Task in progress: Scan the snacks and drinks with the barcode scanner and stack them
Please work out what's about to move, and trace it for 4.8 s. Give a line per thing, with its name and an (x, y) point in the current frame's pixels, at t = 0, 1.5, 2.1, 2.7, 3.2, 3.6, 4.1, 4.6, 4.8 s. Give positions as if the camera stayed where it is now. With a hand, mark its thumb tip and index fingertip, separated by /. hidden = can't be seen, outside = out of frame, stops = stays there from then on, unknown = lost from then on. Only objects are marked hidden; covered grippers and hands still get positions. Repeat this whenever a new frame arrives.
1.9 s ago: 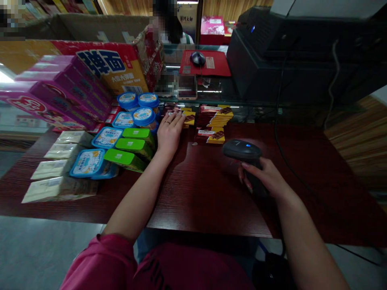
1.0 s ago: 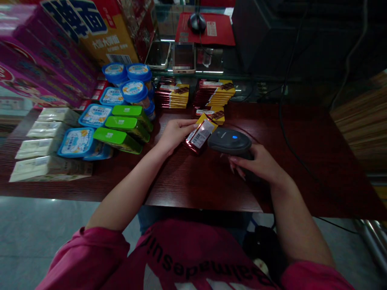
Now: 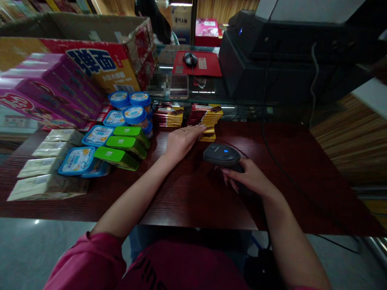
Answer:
black barcode scanner: (225, 159) (226, 156) (220, 164) (218, 163) (220, 160) (220, 159) (224, 156) (223, 160) (221, 162)
red and yellow chocolate bar: (171, 110) (183, 133) (193, 149) (199, 128) (206, 128) (202, 128) stops
red and yellow chocolate bar: hidden (170, 111) (170, 111) (170, 111) (170, 111) (174, 111) (177, 115) (192, 145) (195, 150)
left hand: (199, 136)/(208, 129) (181, 129)/(181, 123) (195, 144)/(195, 140) (192, 136)/(200, 127) (199, 137)/(207, 132) (177, 122)/(183, 110) (169, 123)/(174, 114) (190, 140)/(190, 137) (195, 144)/(194, 142)

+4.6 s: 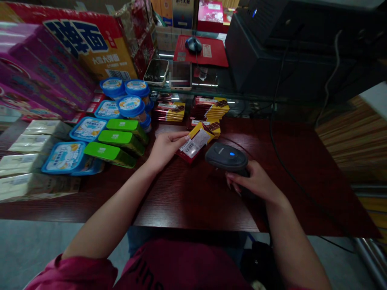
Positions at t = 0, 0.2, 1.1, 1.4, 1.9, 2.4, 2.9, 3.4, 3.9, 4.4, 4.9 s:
black barcode scanner: (229, 160) (226, 161) (222, 165) (223, 164) (223, 162) (225, 158) (225, 159) (224, 162) (223, 163) (225, 158) (224, 157)
red and yellow chocolate bar: (195, 143) (198, 148) (196, 122) (209, 129) (209, 123) (209, 123) (209, 123) (209, 123) (209, 123) hidden hidden
red and yellow chocolate bar: (171, 106) (171, 106) (171, 106) (171, 106) (171, 106) (175, 108) (183, 135) (194, 147) (197, 148) (213, 122) (215, 121)
left hand: (193, 137)/(192, 133) (198, 142)/(197, 139) (191, 127)/(192, 118) (202, 136)/(211, 130) (189, 123)/(199, 111) (172, 120)/(179, 112) (177, 128)/(177, 126) (195, 141)/(195, 139) (195, 142)/(196, 140) (203, 132)/(216, 125) (206, 135)/(213, 122)

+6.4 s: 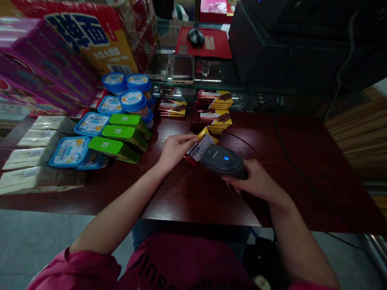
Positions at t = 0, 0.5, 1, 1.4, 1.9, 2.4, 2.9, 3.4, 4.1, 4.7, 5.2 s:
black barcode scanner: (224, 162) (226, 159) (227, 155) (226, 155) (229, 153) (232, 152) (231, 156) (229, 160) (227, 155) (229, 153) (233, 150)
red and yellow chocolate bar: (199, 147) (199, 142) (219, 119) (218, 115) (215, 114) (215, 114) (215, 114) (215, 114) hidden hidden hidden
red and yellow chocolate bar: (173, 104) (173, 104) (173, 104) (173, 104) (175, 105) (177, 112) (193, 136) (198, 144) (218, 115) (215, 112) (215, 112)
red and yellow chocolate bar: hidden hidden hidden hidden hidden hidden (172, 107) (172, 107) (172, 107) (179, 104) (178, 114)
left hand: (198, 138)/(199, 136) (197, 135)/(197, 132) (212, 126)/(221, 120) (213, 125)/(222, 117) (172, 117)/(177, 101) (172, 117)/(172, 108) (192, 130)/(192, 125) (196, 135)/(198, 131) (210, 124)/(221, 117) (178, 113)/(183, 101) (175, 123)/(182, 117)
right hand: (221, 177)/(225, 177) (222, 174)/(230, 177) (222, 171)/(228, 171) (222, 169)/(227, 171) (223, 166)/(228, 168) (224, 166)/(231, 168) (224, 173)/(233, 177) (223, 177)/(230, 177) (224, 169)/(227, 169) (224, 167)/(230, 168) (224, 165)/(231, 164)

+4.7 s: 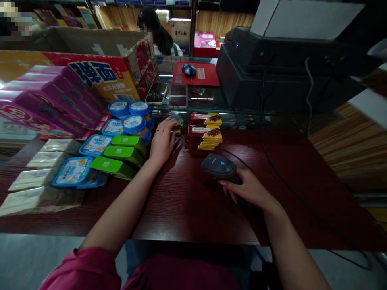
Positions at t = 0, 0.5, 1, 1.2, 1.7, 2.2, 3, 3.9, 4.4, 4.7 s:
black barcode scanner: (221, 169) (224, 167) (220, 172) (217, 176) (216, 175) (219, 169) (221, 167) (223, 167) (215, 177) (216, 178)
red and yellow chocolate bar: (175, 126) (175, 133) (182, 155) (190, 163) (190, 162) (210, 130) stops
red and yellow chocolate bar: hidden hidden (169, 130) (169, 130) (169, 130) (169, 130) (172, 128) (174, 141) (187, 163) (188, 165)
left hand: (174, 133)/(179, 122) (172, 141)/(178, 135) (179, 149)/(180, 147) (188, 154)/(189, 152) (188, 155)/(190, 152) (201, 139)/(212, 132) (171, 136)/(173, 123) (171, 144)/(172, 142) (187, 152)/(189, 156) (187, 153)/(189, 159)
right hand: (217, 183)/(223, 184) (216, 181)/(223, 180) (215, 188)/(224, 190) (214, 192)/(220, 193) (214, 192)/(220, 192) (214, 182)/(221, 183) (217, 180)/(222, 182) (215, 179)/(224, 182) (211, 193)/(216, 192) (211, 193)/(216, 193)

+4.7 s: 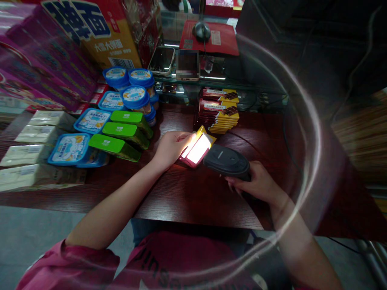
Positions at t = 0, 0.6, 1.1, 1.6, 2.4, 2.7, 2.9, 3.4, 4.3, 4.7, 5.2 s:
black barcode scanner: (229, 164) (228, 161) (232, 154) (230, 155) (241, 151) (242, 150) (240, 154) (238, 154) (232, 162) (233, 166) (239, 169)
red and yellow chocolate bar: (197, 148) (192, 125) (233, 100) (234, 129) (217, 156) (209, 141) (222, 126) (225, 101) (223, 108) stops
green snack box: (114, 147) (114, 147) (114, 147) (114, 147) (114, 147) (114, 147) (114, 147) (114, 147) (117, 150) (143, 160) (185, 143)
left hand: (196, 135)/(198, 141) (183, 118)/(184, 117) (230, 111)/(235, 106) (229, 124)/(228, 120) (219, 167)/(213, 144) (205, 145)/(208, 140) (204, 130)/(212, 124) (205, 116)/(217, 104) (135, 160)/(98, 138) (160, 168)/(136, 147) (176, 131)/(189, 127)
right hand: (222, 179)/(226, 179) (224, 175)/(230, 178) (226, 167)/(231, 168) (227, 167)/(229, 168) (235, 164)/(237, 165) (235, 165)/(239, 166) (233, 168)/(238, 170) (232, 166)/(235, 169) (227, 172)/(226, 173) (230, 176)/(225, 174) (235, 182)/(225, 175)

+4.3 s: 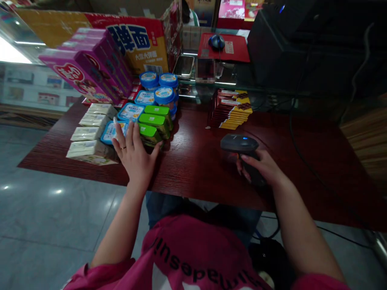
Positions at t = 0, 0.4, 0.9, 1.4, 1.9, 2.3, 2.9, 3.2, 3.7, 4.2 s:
black barcode scanner: (242, 148) (244, 151) (250, 152) (250, 153) (249, 152) (247, 152) (246, 153) (242, 154) (212, 165) (216, 168)
green snack box: (149, 135) (169, 144) (202, 133) (199, 135) (198, 130) (196, 137) (201, 131) (203, 129) (207, 128) (208, 129)
left hand: (162, 144)/(139, 123) (181, 151)/(165, 132) (196, 121)/(206, 120) (196, 121)/(200, 122) (211, 141)/(191, 110) (197, 148)/(195, 132) (203, 128)/(200, 121) (200, 125)/(202, 123) (207, 128)/(207, 119) (208, 128)/(207, 120)
right hand: (238, 155)/(237, 159) (241, 157)/(236, 159) (246, 160)/(236, 159) (246, 162)/(239, 163) (246, 162)/(237, 163) (244, 162)/(235, 163) (243, 163)/(235, 164) (235, 165)/(236, 171) (217, 177)/(216, 168) (219, 179)/(218, 170)

